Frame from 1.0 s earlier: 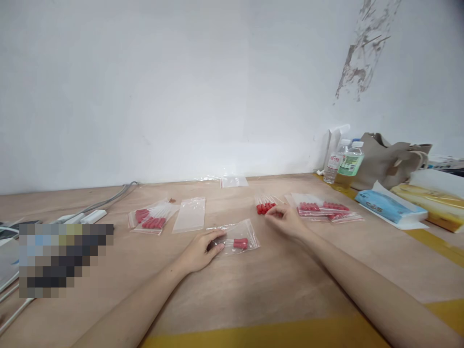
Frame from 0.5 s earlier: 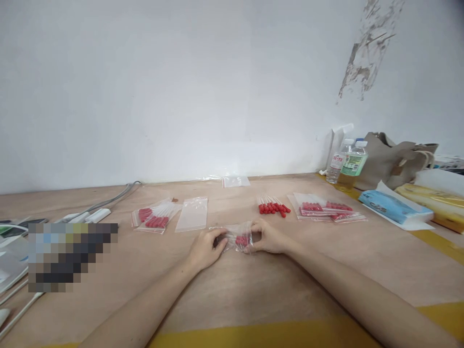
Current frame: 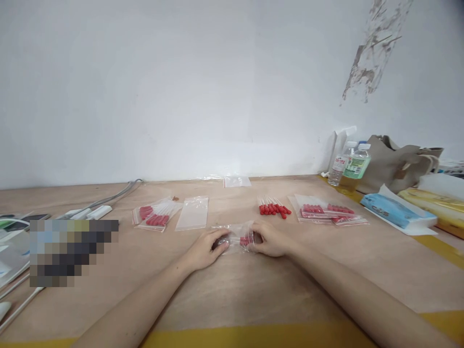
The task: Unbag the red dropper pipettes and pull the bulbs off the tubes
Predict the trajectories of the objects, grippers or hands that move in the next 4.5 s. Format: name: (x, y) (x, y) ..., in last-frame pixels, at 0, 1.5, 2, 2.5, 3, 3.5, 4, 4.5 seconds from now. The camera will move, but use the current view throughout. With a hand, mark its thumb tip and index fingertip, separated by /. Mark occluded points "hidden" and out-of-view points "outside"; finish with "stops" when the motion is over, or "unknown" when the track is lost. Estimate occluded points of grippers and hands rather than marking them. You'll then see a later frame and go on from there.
clear zip bag: (234, 238) (237, 237) (237, 237) (235, 239) (219, 222) (189, 214) stops
clear zip bag: (160, 216) (160, 216) (160, 216) (160, 216) (160, 216) (159, 213) (159, 217) (232, 231)
bunch of red dropper pipettes: (241, 241) (282, 202) (281, 206) stops
left hand: (228, 243)/(232, 232) (226, 246)/(235, 237) (226, 246)/(235, 237) (227, 244)/(232, 236) (203, 221)/(199, 223) (165, 213)/(152, 213) (153, 215)/(144, 221) (228, 229)/(220, 212)
right hand: (250, 246)/(248, 240) (282, 205)/(278, 199) (276, 207)/(275, 202) (251, 254)/(241, 245) (254, 237)/(247, 234) (255, 238)/(248, 237) (254, 239)/(249, 239) (249, 243)/(243, 233)

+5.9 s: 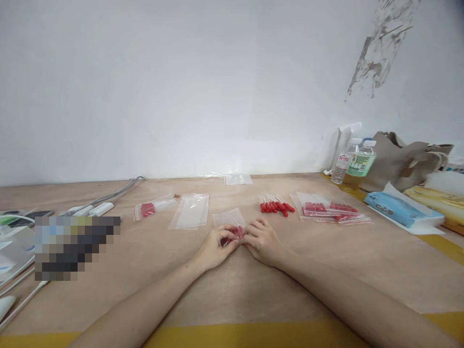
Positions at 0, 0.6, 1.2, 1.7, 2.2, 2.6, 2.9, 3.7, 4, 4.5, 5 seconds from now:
clear zip bag: (231, 226) (235, 243) (235, 244) (236, 245) (231, 240) (228, 239) (228, 239) (230, 239) (230, 238) (232, 240) (231, 243)
bunch of red dropper pipettes: hidden hidden (241, 238) (245, 237) (263, 219) (265, 194) (256, 204) stops
bunch of red dropper pipettes: hidden hidden hidden (240, 249) (234, 245) (232, 245) (231, 245) (234, 243) (235, 240) (247, 232) (269, 218)
left hand: (238, 241)/(240, 244) (230, 237)/(235, 229) (233, 253)/(235, 236) (231, 252)/(234, 237) (223, 249)/(225, 236) (220, 250)/(222, 236) (221, 251)/(222, 236) (224, 246)/(227, 234) (225, 246)/(229, 232) (223, 249)/(230, 231) (233, 259)/(241, 240)
right hand: (245, 238)/(243, 244) (254, 250)/(254, 254) (249, 241)/(246, 237) (246, 243)/(245, 238) (272, 212)/(270, 209) (266, 196)/(263, 190) (255, 213)/(250, 213) (246, 248)/(240, 241) (245, 245)/(243, 241) (250, 239)/(252, 230) (276, 206)/(274, 205)

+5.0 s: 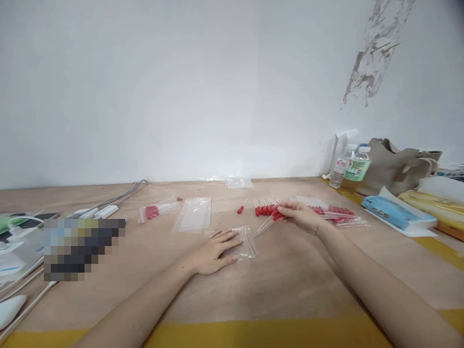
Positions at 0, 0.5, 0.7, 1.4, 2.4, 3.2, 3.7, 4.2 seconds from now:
clear zip bag: (234, 244) (233, 247) (233, 247) (233, 247) (207, 220) (184, 219) stops
clear zip bag: (158, 210) (158, 210) (158, 210) (158, 210) (158, 210) (160, 202) (238, 226) (237, 227)
bunch of red dropper pipettes: (270, 220) (261, 199) (262, 206) (264, 206) hidden hidden hidden hidden
red dropper pipette: (241, 209) (242, 204) (244, 202) (253, 209) stops
left hand: (236, 259)/(243, 241) (243, 209)/(243, 205) (248, 209)/(246, 205) (243, 211)/(245, 210) (197, 215)/(196, 211) (159, 204)/(161, 210) (229, 219)/(231, 223) (238, 244)/(237, 245)
right hand: (277, 208)/(275, 208) (262, 201)/(257, 199) (260, 207)/(254, 205) (268, 220)/(262, 214) (256, 237)/(248, 235) (256, 237)/(249, 237) (257, 241)/(254, 234) (252, 248)/(249, 240)

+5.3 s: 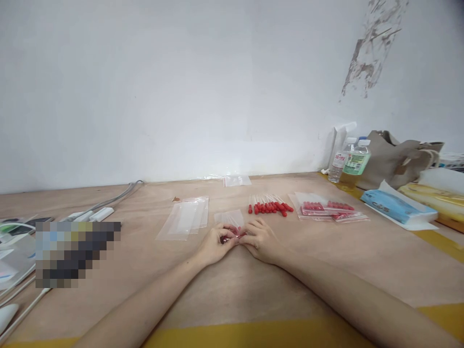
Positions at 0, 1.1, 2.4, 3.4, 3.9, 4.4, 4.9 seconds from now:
clear zip bag: (231, 226) (242, 265) (239, 242) stops
bunch of red dropper pipettes: hidden hidden (239, 236) (243, 236) (273, 203) (247, 203) (245, 208)
left hand: (238, 238)/(238, 242) (239, 282)/(245, 245) (231, 250)/(237, 236) stops
right hand: (243, 240)/(239, 243) (254, 245)/(250, 242) (255, 243)/(252, 236) (247, 243)/(243, 234) (279, 194)/(280, 193) (245, 209)/(240, 206) (247, 213)/(246, 215)

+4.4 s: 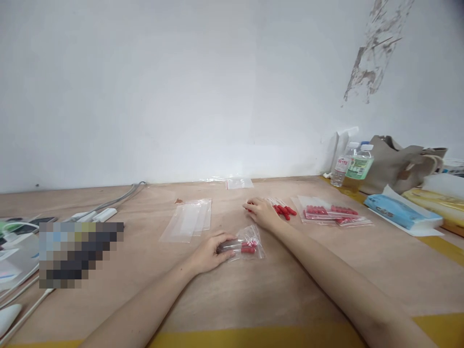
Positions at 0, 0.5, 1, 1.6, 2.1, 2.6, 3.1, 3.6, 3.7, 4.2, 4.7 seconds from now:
clear zip bag: (241, 245) (240, 245) (242, 246) (241, 246) (244, 250) (237, 252) (233, 244) (184, 220) (183, 219) (166, 221) (163, 223)
clear zip bag: (334, 209) (334, 209) (334, 209) (334, 209) (334, 209) (334, 209) (334, 209) (334, 211) (334, 210) (329, 211) (323, 201)
stack of empty clear bags: (193, 217) (193, 217) (193, 217) (193, 217) (193, 217) (193, 217) (193, 217) (193, 217) (189, 217) (171, 219) (169, 221)
bunch of red dropper pipettes: (244, 248) (244, 248) (244, 248) (248, 243) (272, 225) (252, 199) (251, 209) (255, 209) hidden hidden hidden
left hand: (235, 252)/(239, 240) (234, 253)/(238, 240) (235, 253)/(239, 238) (234, 260)/(240, 238) (234, 265)/(240, 244) (222, 237)/(219, 234) (217, 232)/(214, 236) (178, 218)/(177, 213) (197, 220)/(197, 212) (195, 222)/(193, 220) (222, 237)/(224, 229)
right hand: (248, 212)/(242, 209) (250, 216)/(248, 218) (262, 235)/(261, 236) (253, 249)/(254, 244) (280, 216)/(273, 213) (254, 200)/(246, 196) (250, 211)/(248, 209) (309, 215)/(304, 207) (315, 217)/(306, 207) (315, 214)/(309, 208) (316, 195)/(313, 192)

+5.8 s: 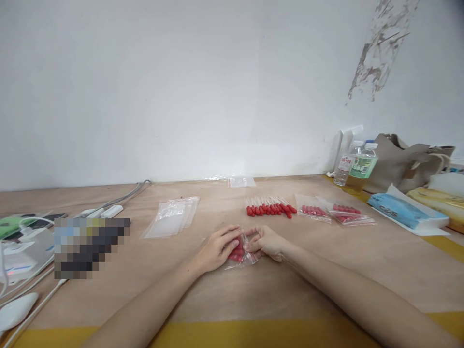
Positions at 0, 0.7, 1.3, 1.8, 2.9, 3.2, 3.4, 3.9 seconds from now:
clear zip bag: (239, 249) (230, 256) (231, 250) (236, 247) (233, 243) (224, 234) stops
bunch of red dropper pipettes: hidden hidden hidden (236, 241) (242, 238) (269, 206) (255, 195) (243, 206)
left hand: (235, 241)/(245, 232) (236, 243)/(242, 248) (232, 248)/(236, 226) (236, 258)/(237, 228) (233, 252)/(233, 230) (224, 244)/(224, 224) stops
right hand: (243, 248)/(245, 235) (241, 247)/(245, 248) (248, 243)/(245, 237) (244, 258)/(238, 242) (249, 240)/(245, 236) (275, 206)/(274, 204) (258, 196)/(257, 195) (239, 212)/(241, 211)

